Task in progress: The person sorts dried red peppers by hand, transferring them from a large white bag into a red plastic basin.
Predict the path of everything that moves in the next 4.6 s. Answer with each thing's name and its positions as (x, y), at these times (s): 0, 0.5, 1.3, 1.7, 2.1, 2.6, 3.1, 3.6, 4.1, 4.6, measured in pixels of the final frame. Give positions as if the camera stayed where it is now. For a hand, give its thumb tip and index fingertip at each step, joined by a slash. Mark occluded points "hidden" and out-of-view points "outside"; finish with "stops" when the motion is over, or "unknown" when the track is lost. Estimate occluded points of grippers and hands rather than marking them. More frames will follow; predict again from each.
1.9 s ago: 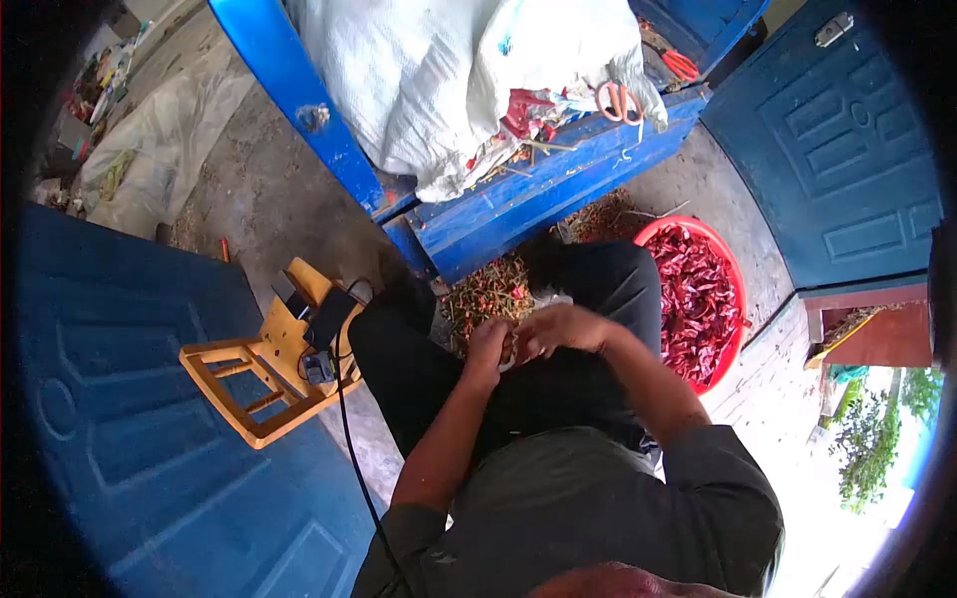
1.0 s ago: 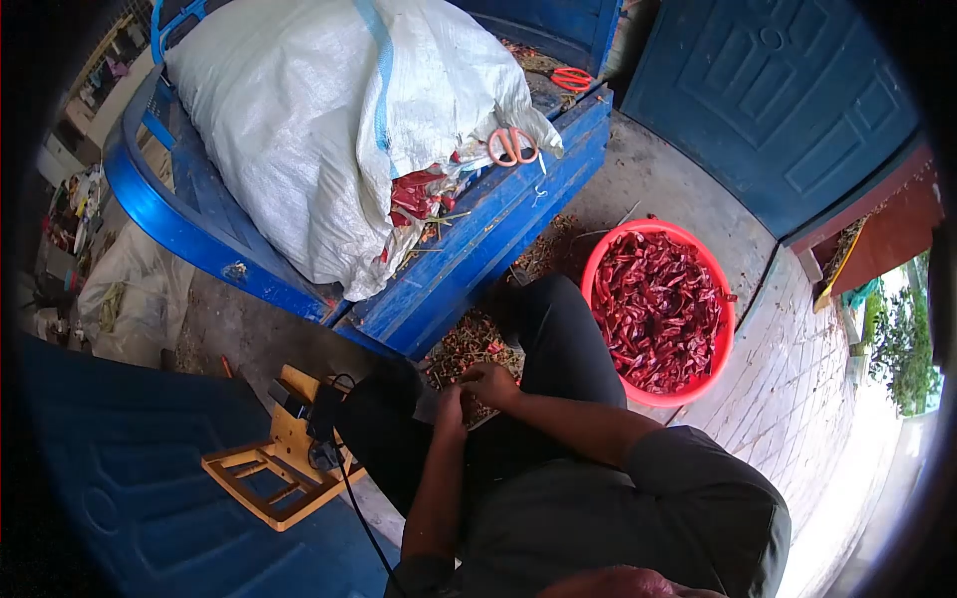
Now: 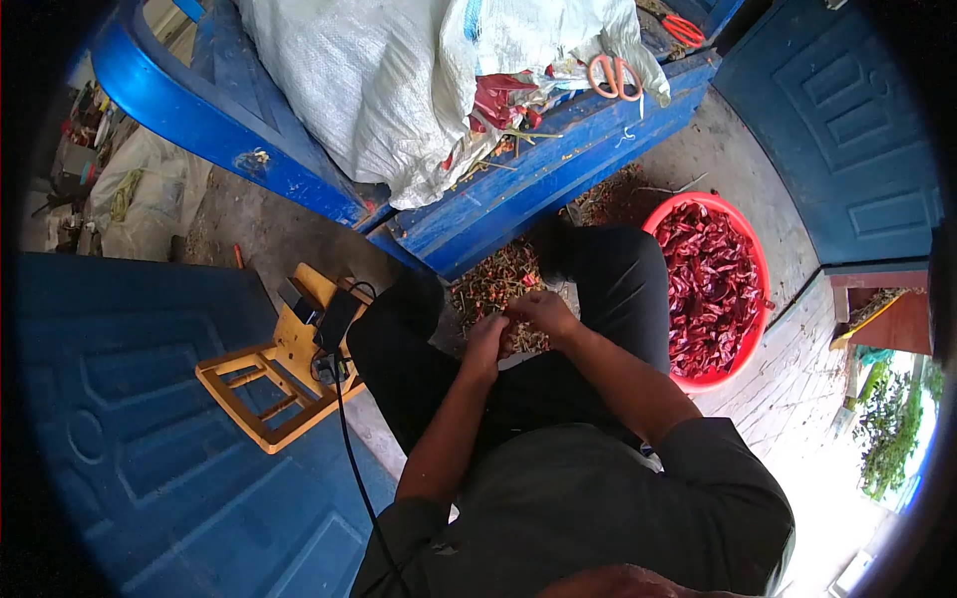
dried red pepper: (505, 323) (522, 304) (558, 294) (673, 238) hidden hidden hidden hidden hidden hidden
wide dried red pepper: hidden hidden hidden hidden hidden (527, 122) (507, 339) (490, 347) (492, 326) (498, 319)
left hand: (502, 317)/(509, 324) (511, 310)/(517, 310) (516, 318)/(520, 321) (520, 322)/(525, 322) (494, 327)/(500, 327) (502, 325)/(508, 325) (497, 322)/(505, 323) (487, 319)/(496, 317) (483, 313)/(494, 309) (490, 318)/(500, 311)
right hand: (511, 304)/(511, 315) (535, 274)/(536, 288) (575, 286)/(578, 273) (657, 238)/(666, 219) (478, 106)/(480, 89) (539, 117)/(538, 103) (519, 341)/(508, 333) (493, 362)/(488, 352) (498, 329)/(498, 314) (502, 306)/(499, 308)

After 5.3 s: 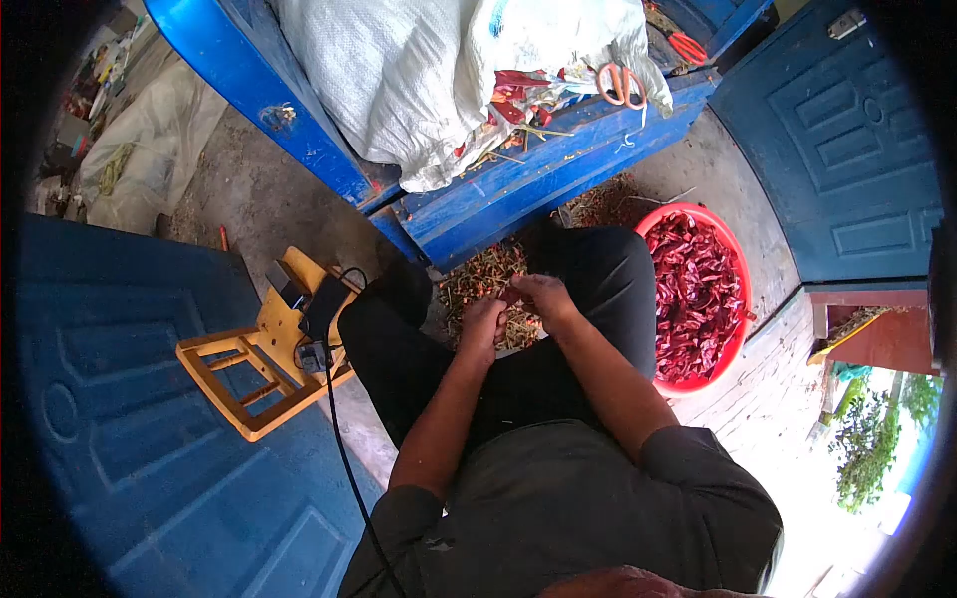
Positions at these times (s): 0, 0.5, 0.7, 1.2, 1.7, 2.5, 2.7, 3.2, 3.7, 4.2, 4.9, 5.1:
wide dried red pepper: (508, 298) (494, 304) (494, 301) (640, 258) hidden hidden hidden hidden hidden hidden hidden hidden
long slender dried red pepper: (508, 111) (508, 111) (508, 111) (508, 111) (508, 111) (536, 200) (525, 300) (526, 324) (486, 350) (484, 322) (490, 314) (492, 311)
left hand: (501, 302)/(505, 303) (492, 308)/(491, 307) (488, 308)/(486, 308) (508, 314)/(512, 313) (495, 316)/(500, 314) (495, 313)/(500, 312) (499, 313)/(504, 311) (492, 311)/(500, 310) (487, 306)/(496, 304) (474, 297)/(489, 297) (482, 303)/(495, 300) (492, 308)/(499, 309)
right hand: (514, 279)/(512, 284) (537, 268)/(537, 267) (520, 292)/(525, 269) (658, 257)/(658, 250) (549, 142)/(563, 122) (564, 219)/(557, 210) (553, 302)/(544, 294) (552, 316)/(539, 313) (494, 346)/(485, 336) (483, 319)/(487, 305) (492, 299)/(494, 293) (495, 303)/(498, 299)

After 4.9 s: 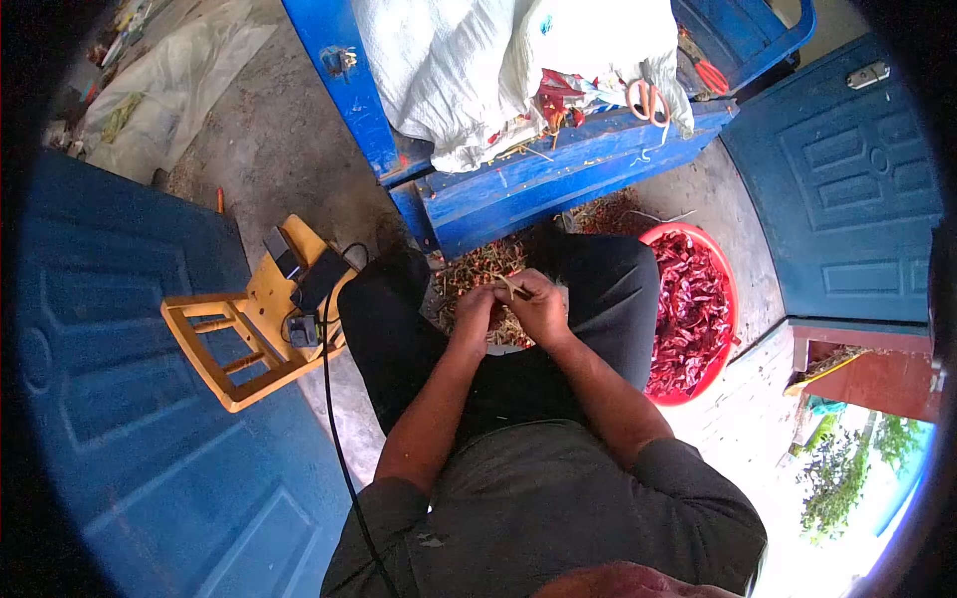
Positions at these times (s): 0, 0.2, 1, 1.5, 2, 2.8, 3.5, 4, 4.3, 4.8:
long slender dried red pepper: (496, 305) (499, 301) (498, 292) (503, 292) (505, 291) (666, 258) hidden hidden hidden hidden
orange-red dried pepper: hidden hidden hidden hidden hidden hidden hidden (547, 123) (527, 130) (528, 133)
left hand: (491, 292)/(504, 291) (500, 299)/(507, 300) (496, 292)/(503, 291) (497, 296)/(504, 294) (502, 296)/(508, 294) (516, 299)/(518, 299) (496, 300)/(500, 300) (503, 299)/(506, 298) stops
right hand: (503, 289)/(506, 284) (505, 294)/(507, 290) (539, 261)/(544, 274) (523, 286)/(522, 270) (515, 294)/(512, 282) (683, 262)/(687, 254) (551, 98)/(565, 76) (550, 102)/(552, 99) (542, 103)/(540, 107) (565, 110)/(587, 97)

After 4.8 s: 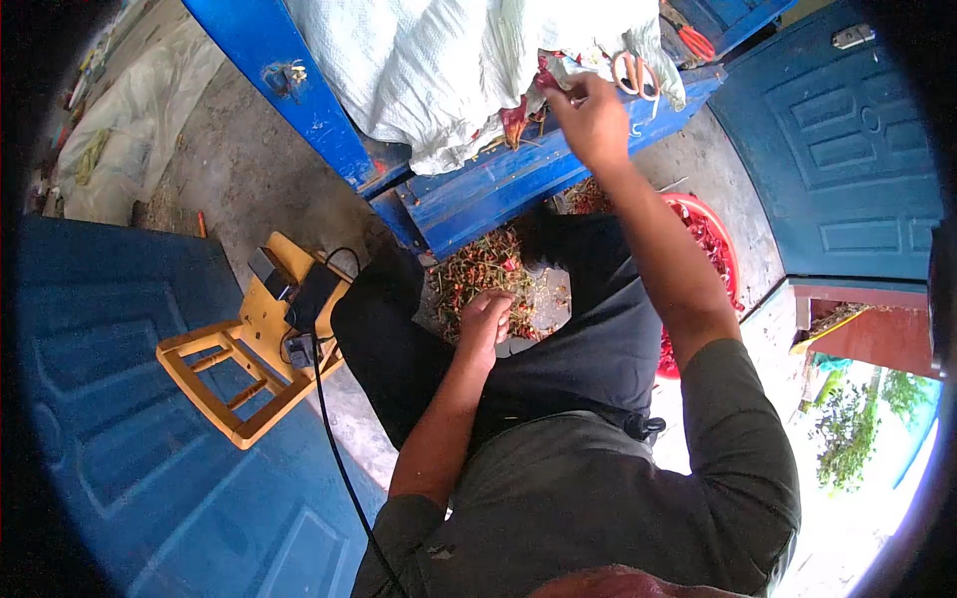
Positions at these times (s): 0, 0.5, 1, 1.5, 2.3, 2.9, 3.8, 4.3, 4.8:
orange-red dried pepper: (513, 123) (536, 123) (529, 292) (494, 327) (501, 306) (507, 298) (525, 290) (501, 282) (510, 290)
left hand: (508, 299)/(510, 300) (507, 301)/(510, 299) (506, 300)/(511, 300) (484, 299)/(498, 300) (498, 298)/(503, 297) (504, 304)/(512, 303) (514, 297)/(522, 302) (501, 284)/(507, 283) (503, 298)/(508, 298)
right hand: (551, 94)/(573, 77) (541, 121)/(543, 112) (537, 280)/(526, 272) (499, 331)/(500, 314) (502, 301)/(504, 291) (512, 289)/(504, 293) (537, 273)/(530, 283) (558, 240)/(562, 245) (515, 296)/(514, 279)

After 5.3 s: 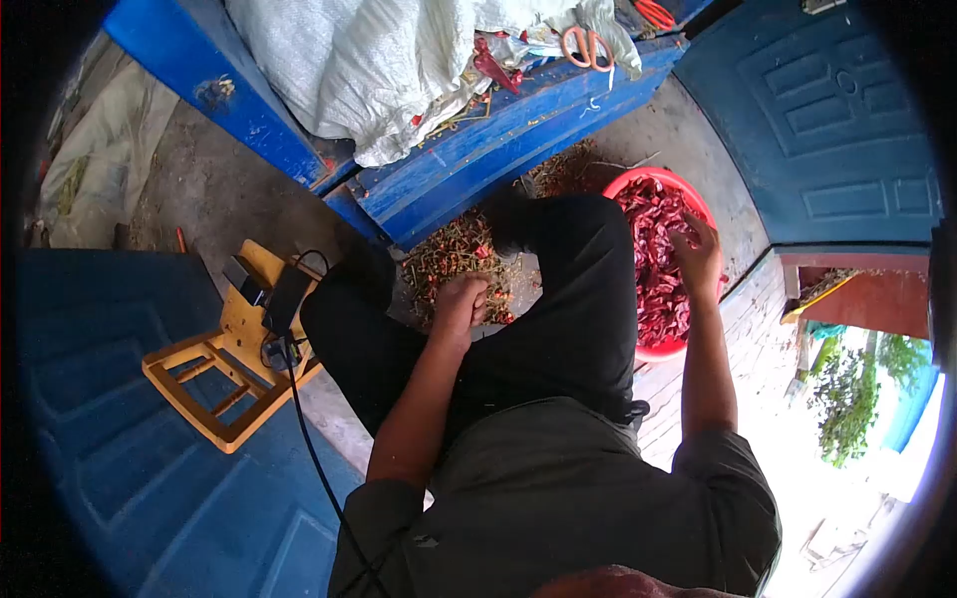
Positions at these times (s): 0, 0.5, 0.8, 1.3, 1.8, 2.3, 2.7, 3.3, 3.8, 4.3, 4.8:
long dark red dried pepper: (495, 69) (490, 58) (493, 123) (460, 320) (462, 309) (464, 286) (469, 277) (479, 267) (460, 270) (465, 270) hidden
left hand: (483, 282)/(488, 280) (454, 288)/(461, 286) (464, 284)/(471, 283) (453, 279)/(464, 280) (456, 284)/(471, 290) (456, 281)/(469, 284) (460, 283)/(465, 288) (471, 278)/(473, 276) (456, 283)/(455, 287) (458, 284)/(458, 282) (477, 285)/(484, 281)
right hand: (675, 231)/(688, 216) (469, 63)/(495, 42) (481, 95)/(484, 109) (471, 312)/(459, 302) (464, 301)/(465, 285) (466, 279)/(468, 283) (475, 262)/(473, 273) (487, 243)/(496, 254) (499, 238)/(502, 245) (474, 273)/(476, 243) (680, 223)/(691, 207)

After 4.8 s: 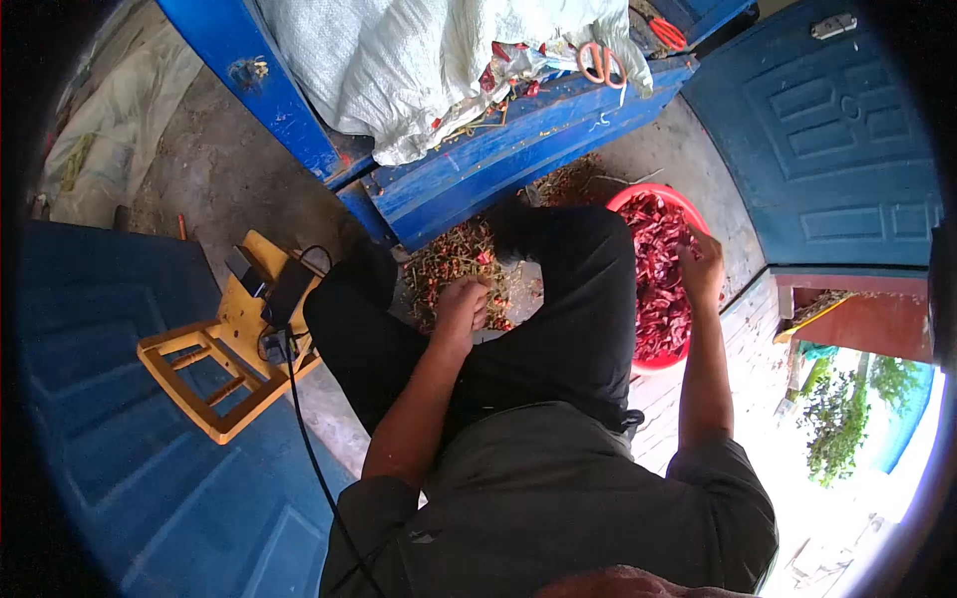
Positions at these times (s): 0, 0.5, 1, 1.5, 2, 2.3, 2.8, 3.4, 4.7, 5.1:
small dark red dried pepper: hidden hidden (505, 84) (503, 74) (493, 270) (484, 310) (458, 312) (468, 290) (470, 281) (474, 276)
left hand: (483, 289)/(490, 285) (460, 291)/(465, 287) (469, 291)/(473, 288) (467, 289)/(470, 286) (470, 290)/(474, 288) (465, 288)/(473, 288) (448, 283)/(461, 281) (462, 290)/(470, 288) (466, 287)/(469, 284) (470, 281)/(474, 280)
right hand: (682, 239)/(693, 224) (491, 84)/(506, 66) (493, 85)/(494, 73) (494, 71)/(497, 64) (509, 263)/(497, 252) (495, 320)/(484, 307) (460, 313)/(456, 304) (475, 278)/(470, 278) (509, 237)/(510, 234) (480, 280)/(479, 268)

